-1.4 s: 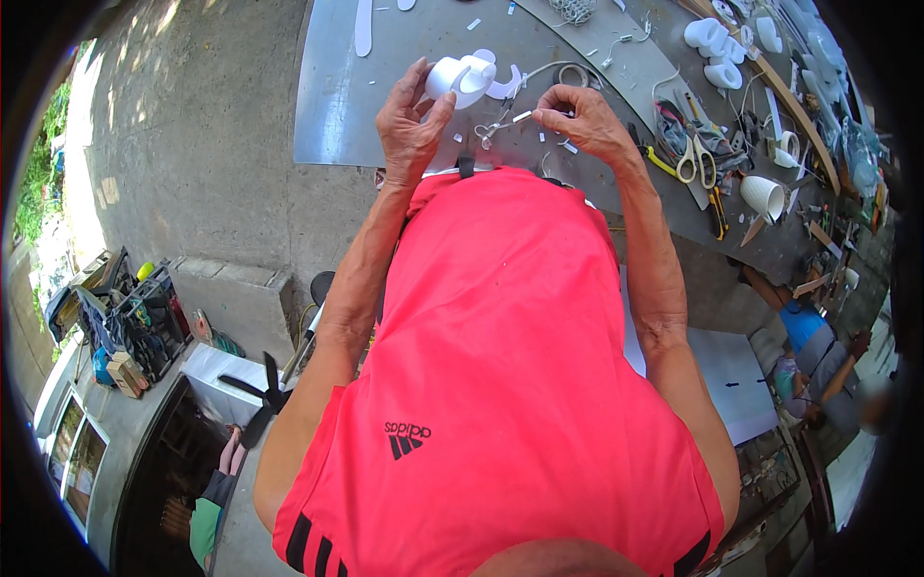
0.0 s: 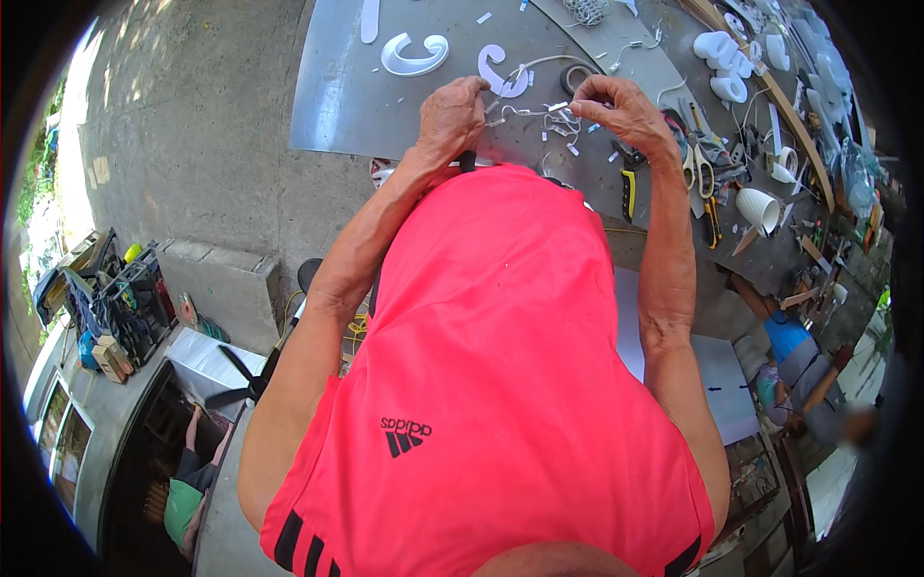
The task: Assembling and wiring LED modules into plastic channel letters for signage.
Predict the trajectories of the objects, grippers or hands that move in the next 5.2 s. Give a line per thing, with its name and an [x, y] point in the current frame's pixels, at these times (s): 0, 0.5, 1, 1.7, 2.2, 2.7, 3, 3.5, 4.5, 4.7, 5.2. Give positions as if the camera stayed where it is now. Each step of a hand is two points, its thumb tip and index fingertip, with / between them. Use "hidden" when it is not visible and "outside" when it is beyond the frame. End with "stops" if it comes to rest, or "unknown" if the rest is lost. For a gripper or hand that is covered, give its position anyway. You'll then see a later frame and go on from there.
string of white wired LED modules: [554, 113] [561, 136] [557, 121] [571, 137] [576, 134] [579, 135] [578, 136] [580, 136] [579, 128] stops
left hand: [488, 98]/[488, 90] [519, 107]/[496, 94] [493, 101]/[480, 96] [505, 99]/[505, 85] [517, 100]/[518, 94] stops
right hand: [574, 103]/[579, 106] [583, 135]/[589, 135] [567, 117]/[573, 117] [533, 80]/[534, 75] [529, 83]/[533, 77] [533, 81]/[535, 75] [535, 81]/[533, 77] [533, 80]/[535, 74] stops

